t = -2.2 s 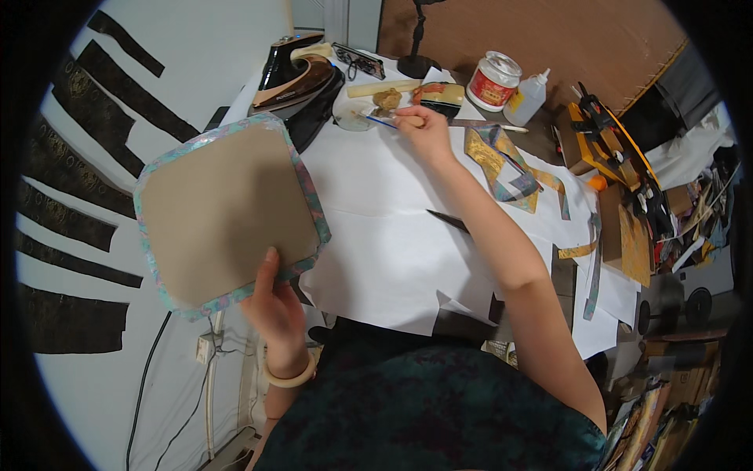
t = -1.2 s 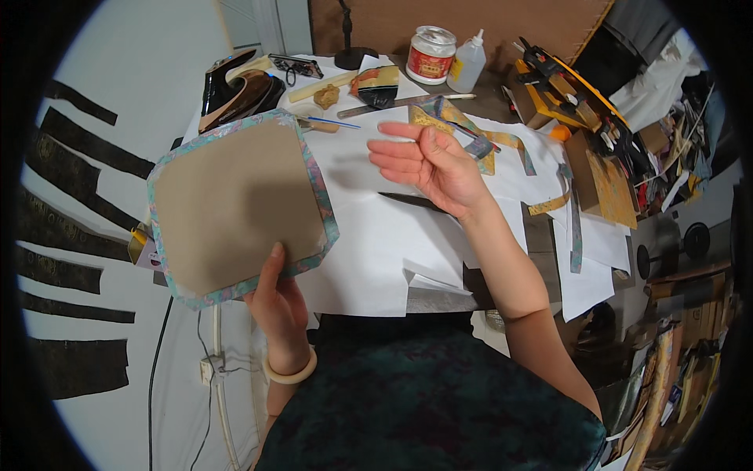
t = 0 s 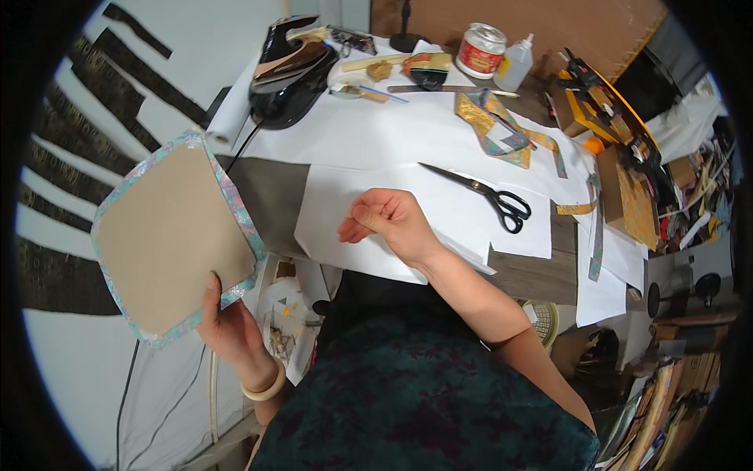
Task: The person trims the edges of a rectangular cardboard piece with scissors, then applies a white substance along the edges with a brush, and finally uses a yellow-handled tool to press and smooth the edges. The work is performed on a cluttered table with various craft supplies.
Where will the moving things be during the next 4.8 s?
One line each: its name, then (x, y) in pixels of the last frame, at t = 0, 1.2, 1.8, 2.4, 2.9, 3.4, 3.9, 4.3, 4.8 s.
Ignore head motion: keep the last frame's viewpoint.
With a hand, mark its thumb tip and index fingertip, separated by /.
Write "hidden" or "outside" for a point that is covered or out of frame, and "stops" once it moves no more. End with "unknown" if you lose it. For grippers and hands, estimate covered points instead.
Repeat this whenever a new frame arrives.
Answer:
cardboard panel with floral fabric border: (174, 239) (140, 309) (142, 306) (138, 306) (134, 297) (115, 295) (123, 241) (214, 176) (267, 181)
yellow-handled mini iron: (172, 163) (172, 163) (172, 163) (172, 163) (172, 163) (177, 164) (227, 64) (405, 224) (422, 229)
left hand: (208, 284)/(202, 262) (176, 340)/(167, 323) (176, 335)/(166, 321) (170, 330)/(160, 315) (171, 314)/(160, 300) (148, 307)/(140, 296) (151, 269)/(138, 251) (237, 225)/(222, 191) (286, 232)/(270, 193)
right hand: (356, 208)/(352, 215) (268, 241)/(264, 242) (259, 248)/(247, 281) (254, 293)/(254, 292) (249, 263)/(247, 254) (170, 163)/(177, 148) (245, 95)/(251, 82) (405, 234)/(404, 221) (420, 242)/(421, 227)

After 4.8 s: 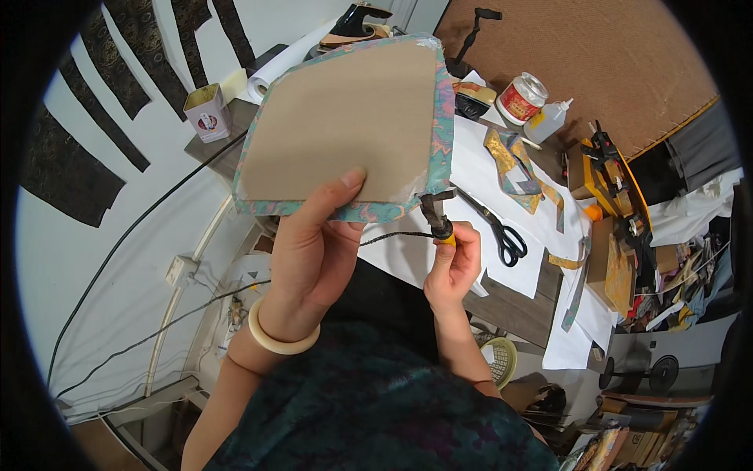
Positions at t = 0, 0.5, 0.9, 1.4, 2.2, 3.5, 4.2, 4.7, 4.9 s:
cardboard panel with floral fabric border: (345, 130) (301, 120) (285, 119) (261, 123) (330, 133) (336, 140) (247, 154) (340, 144) (343, 148)
yellow-handled mini iron: (442, 232) (443, 236) (443, 240) (443, 242) (427, 249) (426, 257) (423, 252) (430, 248) (428, 249)
left hand: (348, 182)/(338, 143) (344, 194)/(323, 152) (340, 203)/(313, 157) (332, 212)/(304, 168) (344, 193)/(331, 157) (358, 203)/(344, 161) (361, 211)/(354, 197) (347, 193)/(337, 159) (353, 195)/(343, 161)
right hand: (442, 241)/(444, 229) (442, 243)/(446, 227) (443, 246)/(445, 228) (446, 249)/(449, 227) (436, 254)/(422, 239) (438, 259)/(413, 251) (433, 256)/(413, 250) (437, 261)/(427, 245) (434, 263)/(426, 243)

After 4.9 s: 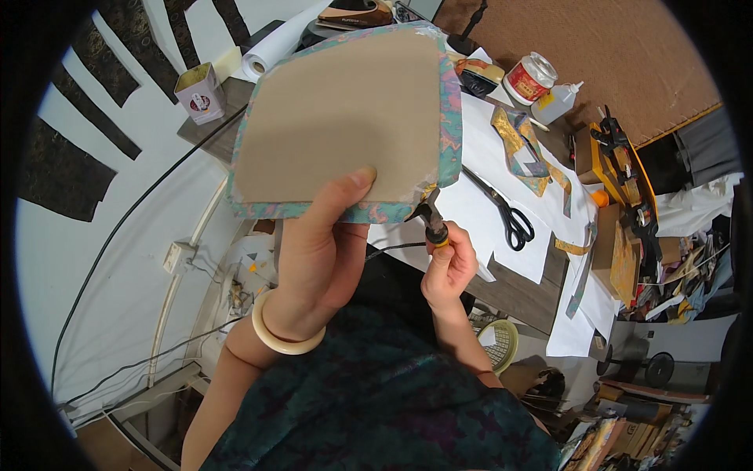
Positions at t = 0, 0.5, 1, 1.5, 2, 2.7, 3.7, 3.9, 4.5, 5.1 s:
cardboard panel with floral fabric border: (345, 124) (283, 129) (306, 123) (342, 184) (361, 181) stops
yellow-handled mini iron: (437, 233) (438, 237) (433, 244) (487, 246) (462, 265) (448, 257) (445, 256) (448, 261) (443, 258) (442, 253)
left hand: (357, 177)/(344, 139) (362, 204)/(342, 169) (362, 197)/(339, 156) (366, 211)/(368, 212) (392, 216)/(392, 213) (394, 220)/(394, 217) (392, 223)/(391, 220) (397, 225)/(394, 222) (393, 223)/(392, 220) (387, 221)/(392, 217)
right hand: (443, 248)/(434, 226) (440, 246)/(432, 229) (437, 255)/(425, 236) (495, 264)/(490, 256) (475, 278)/(481, 277) (461, 270)/(470, 265) (457, 270)/(464, 263) (460, 275)/(469, 272) (455, 271)/(462, 268) (455, 264)/(464, 263)

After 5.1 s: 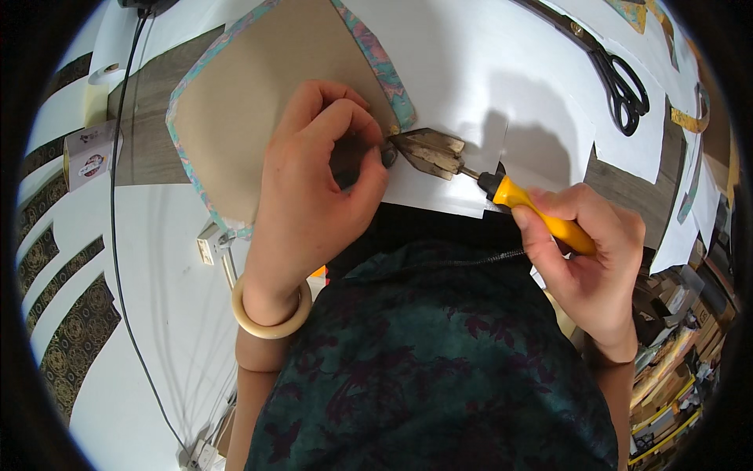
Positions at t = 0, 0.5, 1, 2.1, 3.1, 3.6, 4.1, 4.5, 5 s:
cardboard panel with floral fabric border: (285, 111) (281, 112) (275, 152) (204, 98) (75, 181) (46, 267) (59, 218) (84, 151) (68, 237)
yellow-handled mini iron: (497, 188) (537, 186) (578, 170) outside (519, 219) (529, 237) (536, 260) (509, 257) (505, 254)
left hand: (367, 151)/(370, 143) (355, 142)/(352, 121) (261, 247)/(277, 262) (290, 216)/(272, 158) (219, 309)/(172, 231) (202, 357)/(142, 321) (190, 319)/(135, 250) (202, 304)/(163, 168) (270, 357)/(228, 305)
right hand: (527, 213)/(543, 210) (563, 212)/(573, 209) (587, 200)/(597, 186) (545, 64)/(531, 45) (504, 245)/(528, 200) (508, 254)/(532, 216) (534, 287)/(535, 238) (537, 275)/(522, 258) (533, 271)/(521, 258)

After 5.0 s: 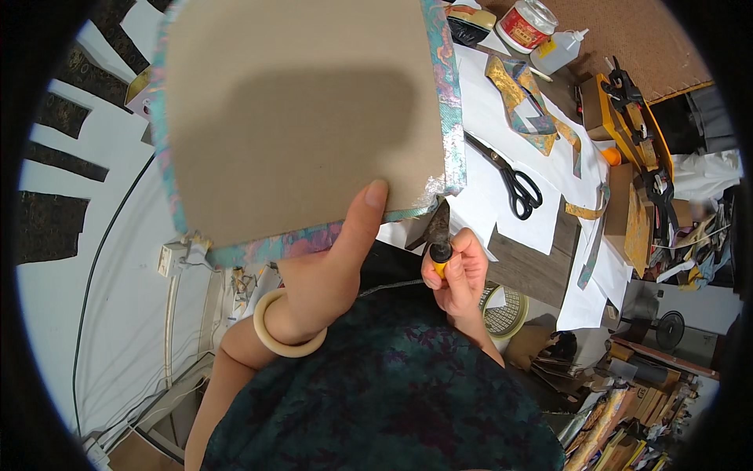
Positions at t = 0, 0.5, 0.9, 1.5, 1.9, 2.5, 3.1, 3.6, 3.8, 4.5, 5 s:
cardboard panel with floral fabric border: (304, 115) (324, 108) (357, 123) (316, 164) (330, 158) (333, 162) (331, 162) stops
yellow-handled mini iron: (440, 252) (453, 258) (450, 244) (477, 234) (459, 250) (447, 249) (431, 241) (426, 236) (426, 236) (433, 244) (427, 240)
left hand: (375, 202)/(373, 179) (360, 189)/(357, 173) (367, 187)/(360, 167) (348, 225)/(357, 234) (363, 206)/(361, 201) (372, 205)/(372, 202) (370, 199)/(368, 199) (364, 198)/(366, 194) (368, 206)/(368, 202) (369, 203)/(367, 200) (365, 200)/(366, 196)
right hand: (455, 256)/(448, 260) (462, 267)/(459, 256) (453, 258)/(459, 248) (485, 250)/(488, 248) (469, 262)/(476, 259) (459, 265)/(469, 259) (451, 258)/(457, 252) (444, 254)/(451, 250) (445, 253)/(452, 250) (452, 259)/(460, 255) (446, 256)/(452, 251)

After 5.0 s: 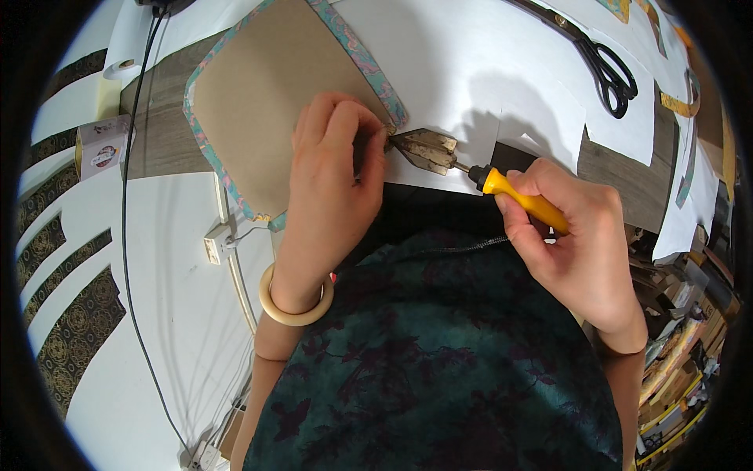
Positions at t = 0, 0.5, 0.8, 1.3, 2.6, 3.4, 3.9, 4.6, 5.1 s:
cardboard panel with floral fabric border: (289, 106) (283, 108) (282, 123) (277, 153) (260, 98) (132, 160) (178, 127) (169, 174) (251, 155)
yellow-handled mini iron: (484, 178) (489, 176) (537, 162) (573, 143) (542, 217) (559, 236) (562, 244) (525, 237) (561, 212)
left hand: (372, 134)/(370, 128) (347, 140)/(349, 112) (346, 184)/(337, 150) (340, 192)/(325, 186) (285, 188)/(327, 112) (290, 267)/(274, 168) (254, 222)/(244, 126) (337, 254)/(333, 162) (322, 171)/(335, 137)
right hand: (519, 201)/(527, 194) (523, 195)/(535, 190) (554, 185)/(564, 181) (576, 171)/(571, 156) (525, 239)/(551, 200) (547, 249)/(570, 214) (571, 265)/(561, 226) (545, 256)/(533, 240) (567, 225)/(565, 208)

